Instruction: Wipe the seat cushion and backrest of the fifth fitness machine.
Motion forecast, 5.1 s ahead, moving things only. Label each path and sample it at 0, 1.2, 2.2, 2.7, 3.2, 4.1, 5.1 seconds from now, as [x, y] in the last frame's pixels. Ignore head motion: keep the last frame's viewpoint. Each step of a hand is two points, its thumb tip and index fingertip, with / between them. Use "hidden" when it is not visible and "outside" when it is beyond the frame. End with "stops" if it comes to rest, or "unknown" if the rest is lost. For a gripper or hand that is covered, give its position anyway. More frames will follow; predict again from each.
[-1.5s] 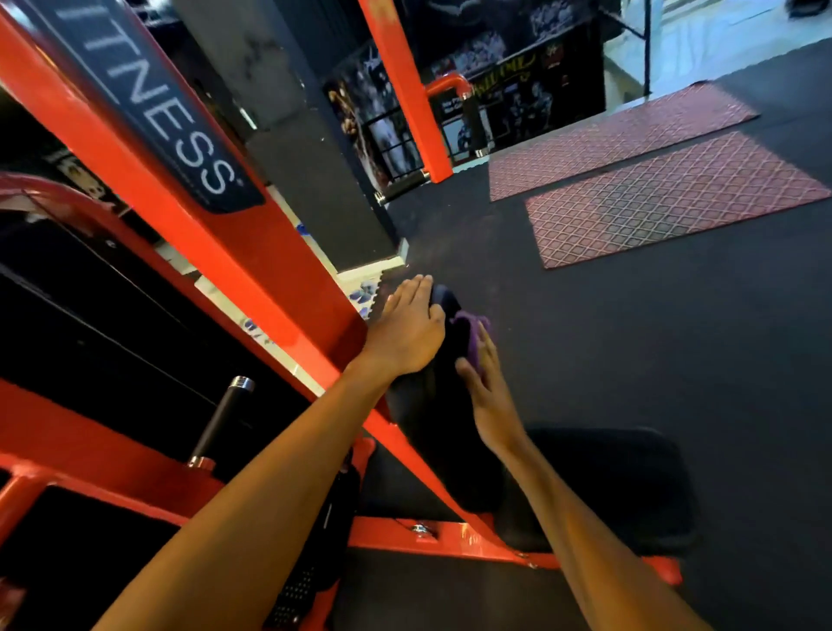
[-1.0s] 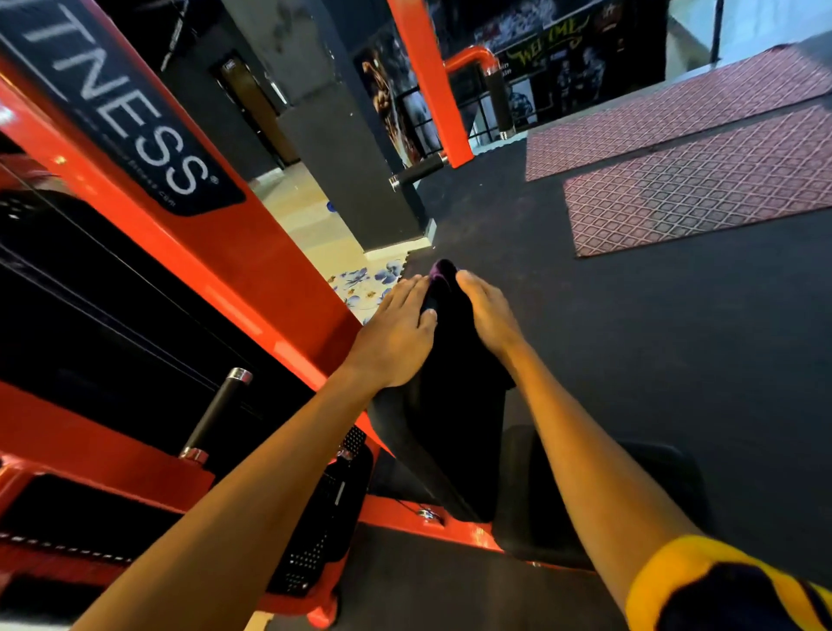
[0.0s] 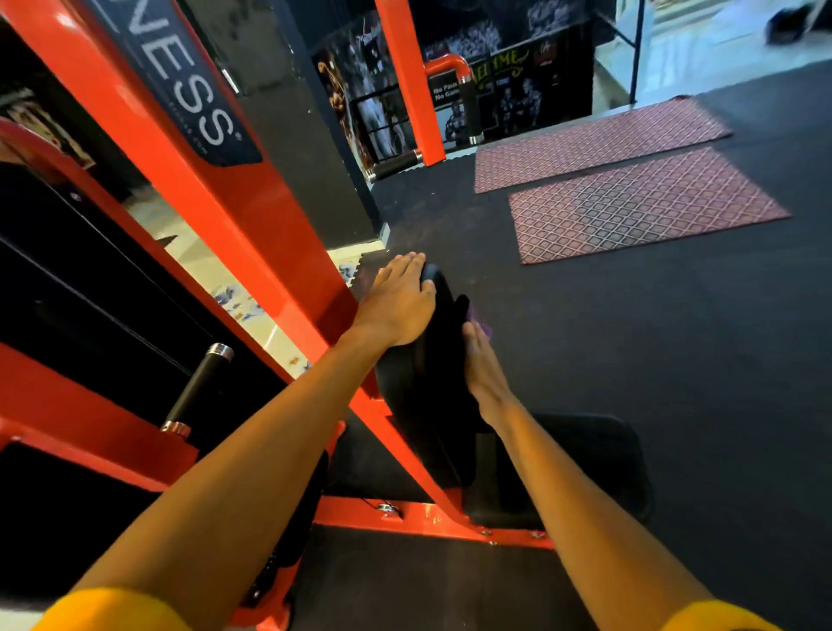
purple cleaning cloth: [473, 320] [449, 437] [480, 404] [468, 380] [475, 355] [496, 385] [478, 384]
left hand: [425, 278]/[418, 250] [410, 328]/[406, 299] [402, 329]/[409, 302] [405, 329]/[412, 299] [462, 356]/[450, 316] [467, 365]/[465, 310] [462, 365]/[459, 314]
right hand: [466, 324]/[466, 318] [411, 455]/[469, 418] [461, 410]/[472, 391] [457, 394]/[470, 369] [460, 357]/[468, 342] [460, 320]/[450, 332] [465, 400]/[474, 382]

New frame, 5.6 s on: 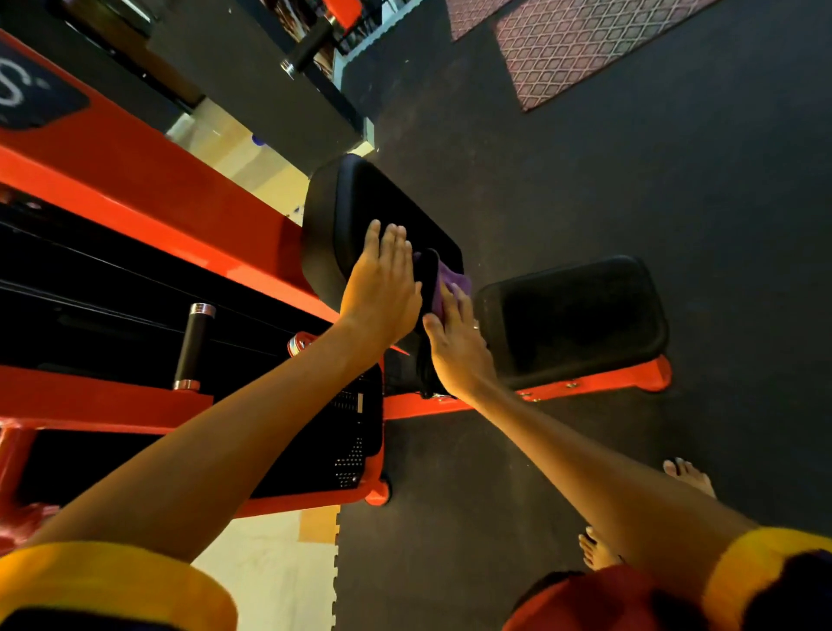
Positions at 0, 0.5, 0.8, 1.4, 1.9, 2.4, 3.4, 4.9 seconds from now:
purple cleaning cloth: [449, 286] [449, 323] [471, 352] [464, 337] [478, 334] [466, 250] [432, 215] [632, 278]
left hand: [418, 279]/[404, 230] [416, 284]/[405, 238] [417, 284]/[403, 238] [423, 285]/[409, 238] [435, 286]/[420, 242] [443, 268]/[432, 226] [452, 263]/[439, 215] [591, 312]/[587, 282]
right hand: [430, 312]/[436, 279] [420, 365]/[450, 318] [448, 381]/[481, 341] [450, 350]/[474, 327] [469, 292]/[458, 308] [455, 262]/[456, 259] [438, 218]/[432, 230] [606, 305]/[619, 278]

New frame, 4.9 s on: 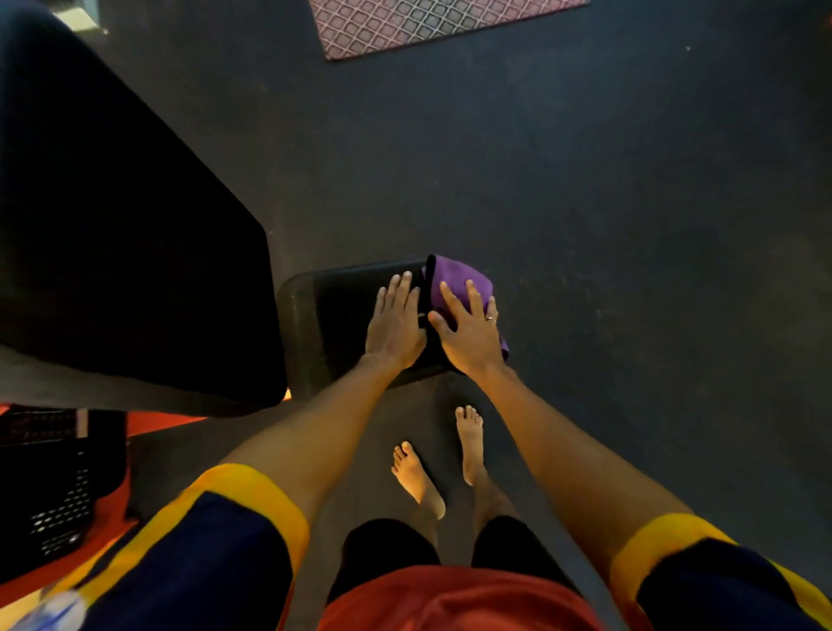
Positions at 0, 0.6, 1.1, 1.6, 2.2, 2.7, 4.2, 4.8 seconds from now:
purple cleaning cloth: [458, 286] [465, 273] [441, 249] [456, 265] [441, 267] [437, 261] [363, 274] [372, 266]
left hand: [417, 319]/[413, 284] [423, 298]/[412, 271] [416, 299]/[410, 271] [416, 301]/[411, 272] [419, 307]/[403, 274] [423, 300]/[405, 275] [377, 297]/[345, 294] [382, 304]/[343, 295]
right hand: [434, 314]/[444, 284] [454, 283]/[476, 265] [433, 247]/[442, 243] [439, 272]/[460, 249] [427, 300]/[423, 266] [435, 312]/[421, 265] [358, 278]/[331, 262] [389, 288]/[353, 265]

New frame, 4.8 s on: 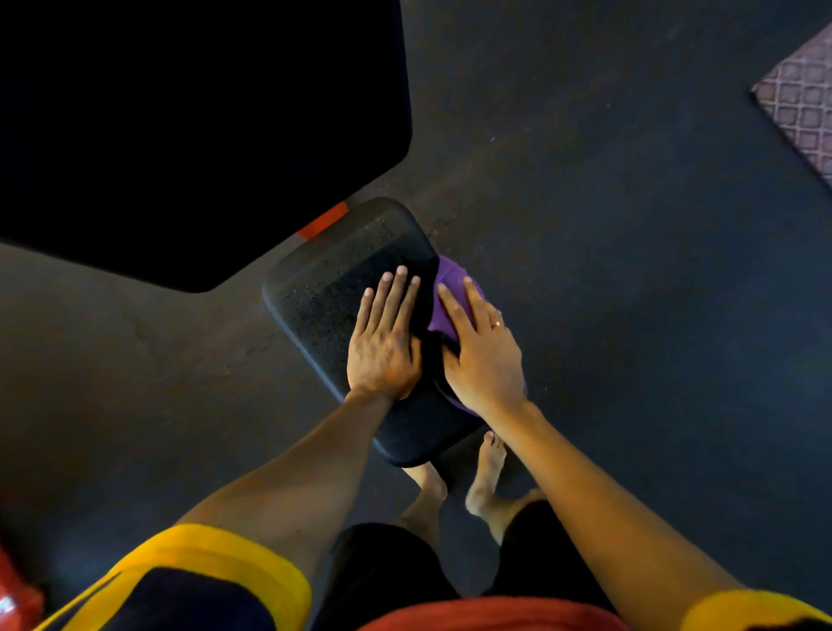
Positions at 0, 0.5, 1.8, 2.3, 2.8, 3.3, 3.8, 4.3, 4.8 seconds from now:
purple cleaning cloth: [452, 299] [457, 307] [406, 239] [381, 242] [392, 241] [403, 266] [353, 241] [339, 261] [319, 266]
left hand: [414, 328]/[405, 278] [406, 333]/[393, 280] [389, 299]/[356, 266] [387, 297]/[352, 266] [386, 296]/[348, 266] [378, 318]/[333, 303] [374, 333]/[329, 317] stops
right hand: [434, 332]/[444, 275] [446, 362]/[443, 304] [397, 254]/[410, 213] [350, 225]/[339, 198] [351, 232]/[338, 197] [418, 328]/[375, 292] [366, 309]/[329, 276] [334, 286]/[300, 255] [287, 260]/[278, 233]

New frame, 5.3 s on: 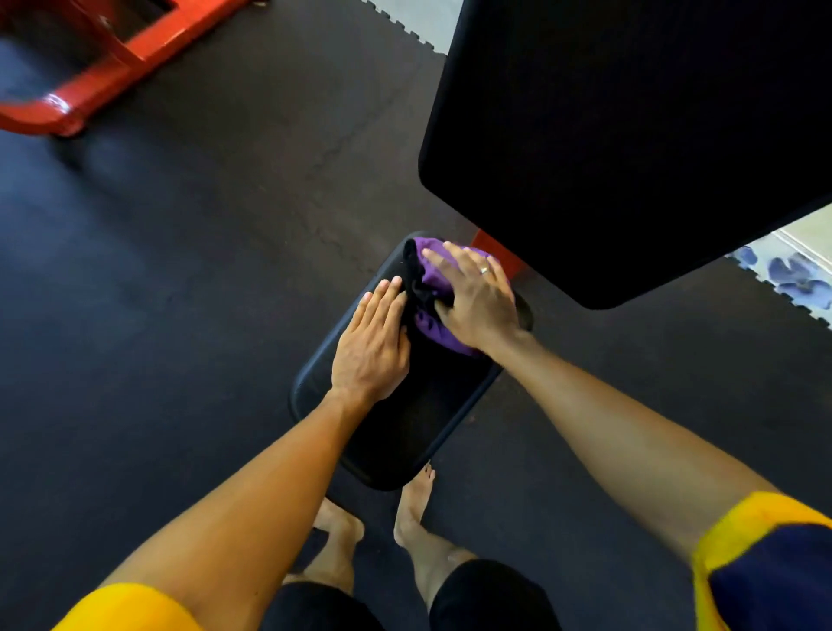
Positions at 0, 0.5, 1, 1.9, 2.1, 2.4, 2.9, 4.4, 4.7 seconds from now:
purple cleaning cloth: [434, 284] [437, 289] [396, 282] [395, 248] [383, 268] [404, 268] [392, 332] [352, 310] [338, 319]
left hand: [401, 326]/[396, 291] [380, 326]/[360, 294] [370, 347]/[344, 313] [371, 345]/[344, 312] [370, 344]/[344, 312] [358, 352]/[334, 323] [338, 374]/[306, 351] [328, 380]/[304, 356] [329, 386]/[302, 366]
right hand: [431, 300]/[432, 256] [422, 342]/[404, 291] [386, 334]/[363, 291] [384, 233]/[401, 222] [363, 269]/[373, 254] [400, 294]/[394, 251] [413, 364]/[378, 318] [334, 306]/[354, 294] [337, 373]/[324, 333]

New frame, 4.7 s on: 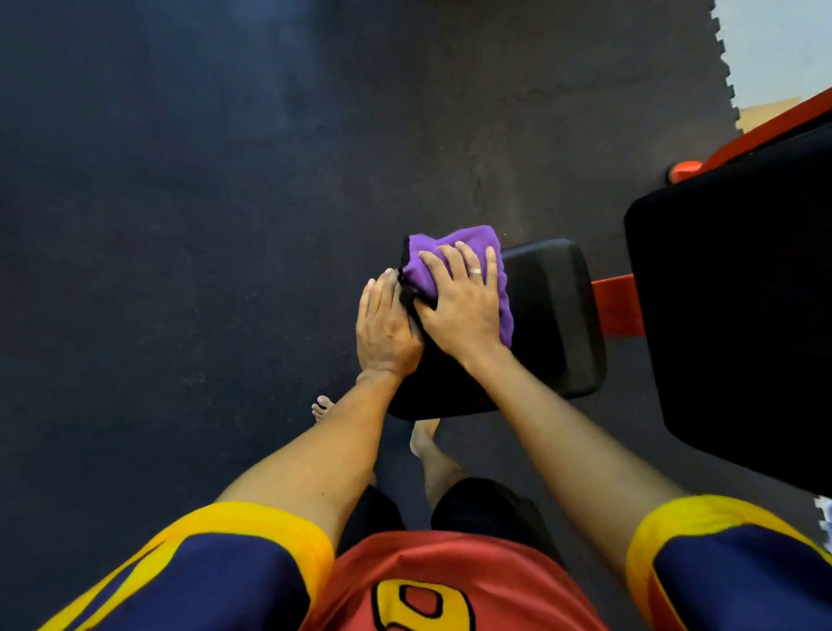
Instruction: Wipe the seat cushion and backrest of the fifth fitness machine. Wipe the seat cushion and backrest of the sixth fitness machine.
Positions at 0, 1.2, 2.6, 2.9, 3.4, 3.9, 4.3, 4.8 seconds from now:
purple cleaning cloth: [454, 263] [415, 330] [406, 365] [400, 393] [293, 448] [162, 308] [141, 91] outside
left hand: [407, 306]/[398, 274] [359, 361]/[361, 339] [337, 392]/[342, 369] [344, 393]/[355, 382] [268, 412]/[279, 411] [95, 288]/[112, 257] [74, 37]/[90, 30] outside
right hand: [421, 303]/[434, 264] [401, 369]/[390, 317] [394, 429]/[377, 365] [391, 445]/[387, 383] [265, 516]/[285, 423] [180, 301]/[235, 219] [168, 58]/outside outside

